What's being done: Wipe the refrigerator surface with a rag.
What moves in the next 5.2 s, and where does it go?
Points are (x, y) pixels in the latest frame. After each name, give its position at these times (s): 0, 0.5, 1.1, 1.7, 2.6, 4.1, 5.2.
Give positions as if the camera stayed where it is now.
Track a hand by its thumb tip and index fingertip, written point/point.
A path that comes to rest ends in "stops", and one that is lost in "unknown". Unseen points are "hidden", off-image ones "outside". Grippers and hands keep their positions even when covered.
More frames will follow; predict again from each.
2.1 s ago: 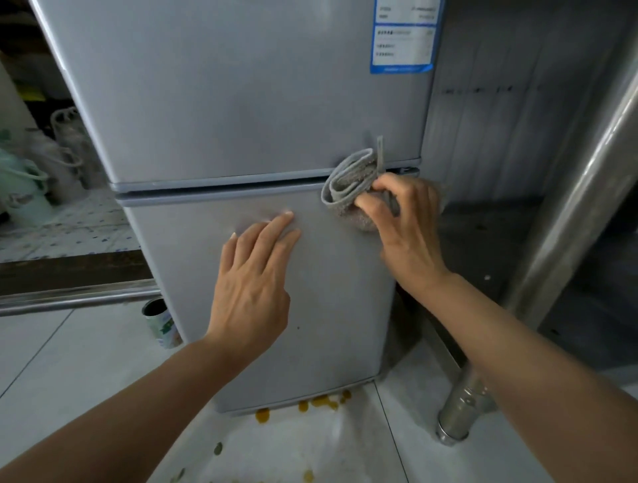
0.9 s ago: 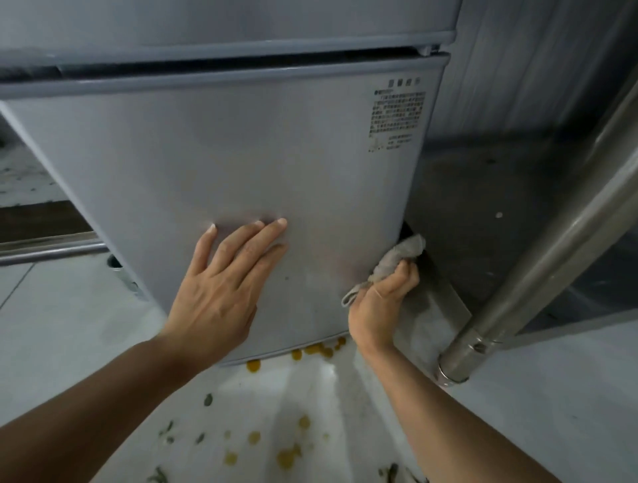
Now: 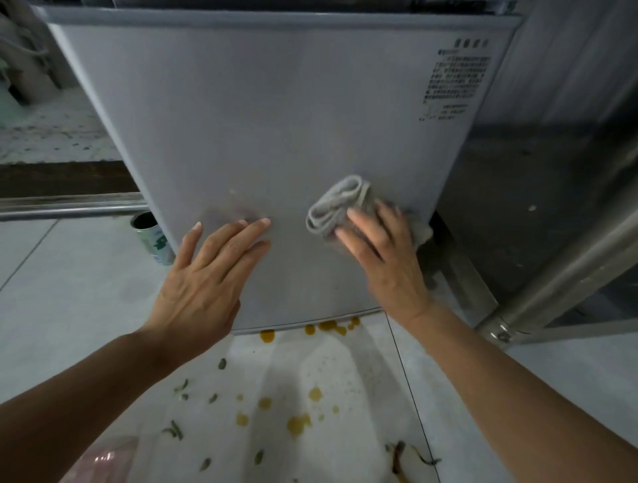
gray rag: (354, 207) (319, 276) (274, 279) (242, 278) (235, 310) (308, 282) (370, 281)
left hand: (218, 290)/(254, 241) (198, 313)/(224, 260) (185, 305)/(167, 245) (189, 330)/(175, 275) (174, 352)/(167, 315) (227, 333)/(205, 294) (288, 341)/(288, 288)
right hand: (361, 234)/(339, 219) (336, 286)/(294, 282) (281, 295)/(249, 292) (242, 292)/(207, 291) (219, 336)/(206, 327) (315, 300)/(286, 298) (365, 300)/(355, 293)

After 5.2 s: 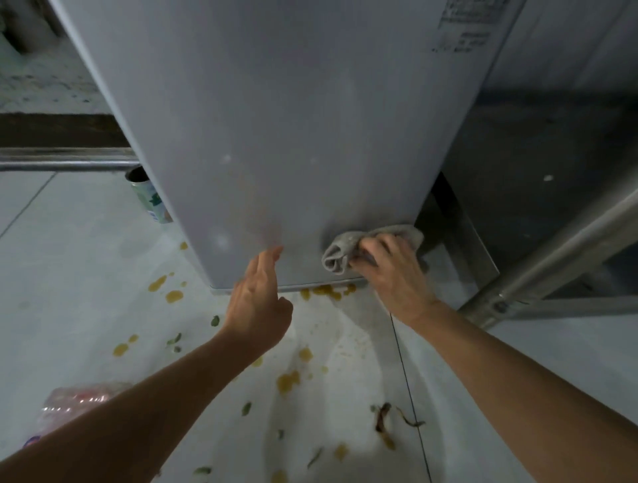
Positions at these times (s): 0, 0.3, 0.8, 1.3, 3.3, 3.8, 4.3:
gray rag: (367, 245) (399, 205) (412, 207) (425, 214) (256, 286) (202, 293) (361, 301)
left hand: (278, 299)/(281, 246) (281, 289)/(315, 248) (268, 289)/(310, 250) (277, 285)/(313, 262) (160, 300)/(183, 286) (92, 308)/(119, 286) (208, 294)/(245, 259)
right hand: (361, 264)/(350, 257) (403, 214)/(389, 211) (424, 238)/(410, 219) (412, 246)/(424, 220) (253, 286)/(263, 284) (205, 302)/(211, 281) (362, 294)/(376, 276)

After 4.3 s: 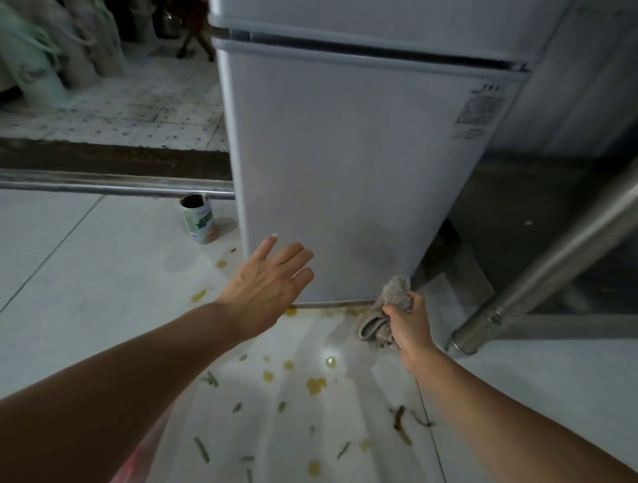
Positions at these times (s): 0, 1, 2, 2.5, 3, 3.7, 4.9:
gray rag: (384, 314) (397, 291) (458, 142) (491, 92) outside outside outside
left hand: (273, 297)/(303, 272) (347, 268)/(373, 253) (397, 127)/(416, 118) (413, 33)/(441, 30) outside outside unknown
right hand: (385, 307)/(395, 293) (410, 285)/(412, 262) (516, 98)/(512, 78) (563, 11)/outside outside outside outside

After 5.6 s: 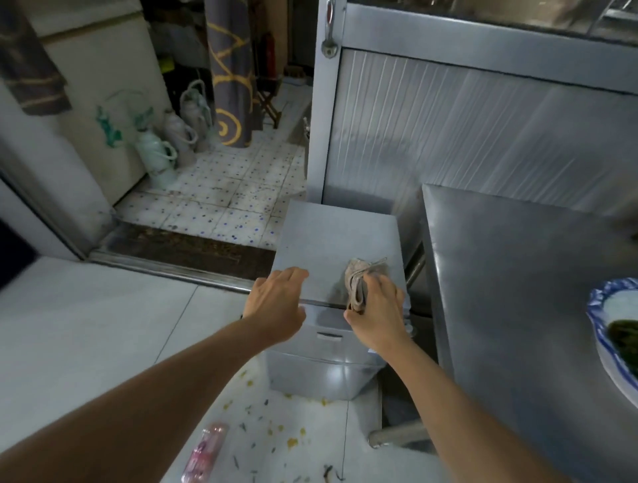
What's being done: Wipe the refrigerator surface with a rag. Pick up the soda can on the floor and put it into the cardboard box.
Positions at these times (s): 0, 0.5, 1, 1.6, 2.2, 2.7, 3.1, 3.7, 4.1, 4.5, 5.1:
left hand: (302, 302)/(307, 268) (232, 430)/(231, 369) outside outside outside outside outside outside outside outside outside
right hand: (346, 310)/(359, 284) (320, 425)/(347, 365) outside outside outside outside outside outside outside outside outside

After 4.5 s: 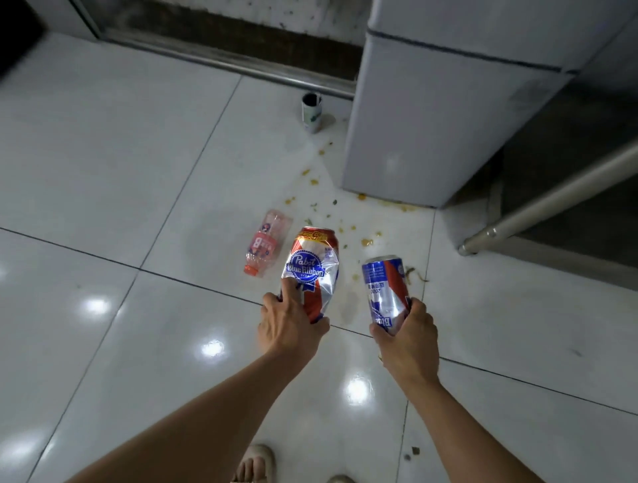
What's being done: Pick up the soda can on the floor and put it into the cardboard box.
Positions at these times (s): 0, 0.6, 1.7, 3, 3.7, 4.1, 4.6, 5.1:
slim blue, silver and red can: (387, 297) outside hidden hidden hidden hidden hidden hidden

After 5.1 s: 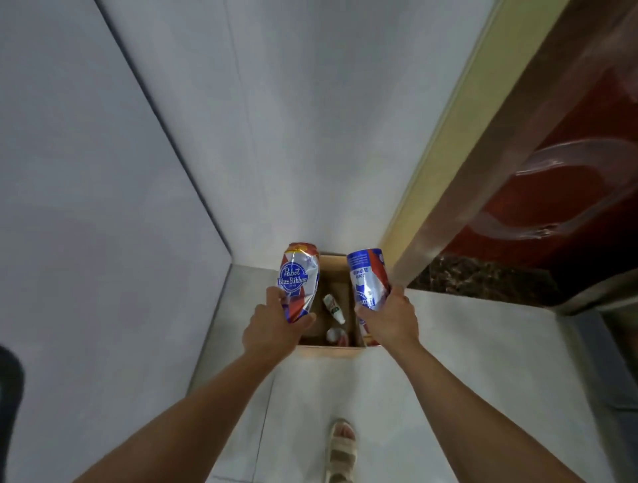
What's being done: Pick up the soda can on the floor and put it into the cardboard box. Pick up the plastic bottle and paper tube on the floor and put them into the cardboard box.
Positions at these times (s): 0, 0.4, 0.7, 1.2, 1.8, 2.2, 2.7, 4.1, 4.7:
crushed Pabst can with orange top: (298, 281) (319, 286) (325, 305) (319, 320) (320, 326) (320, 326) (320, 326) hidden hidden
slim blue, silver and red can: (370, 290) (363, 300) (351, 308) (343, 324) (345, 329) (345, 329) (345, 329) hidden hidden
left hand: (314, 313)/(285, 296) (334, 302)/(312, 295) (336, 317)/(320, 311) (327, 328)/(311, 321) (326, 306)/(316, 299) (319, 283)/(304, 272) (316, 325)/(277, 309) unknown
right hand: (355, 302)/(387, 285) (351, 301)/(373, 291) (340, 310)/(360, 301) (334, 324)/(349, 318) (336, 311)/(353, 300) (340, 291)/(363, 277) (350, 326)/(369, 292) unknown

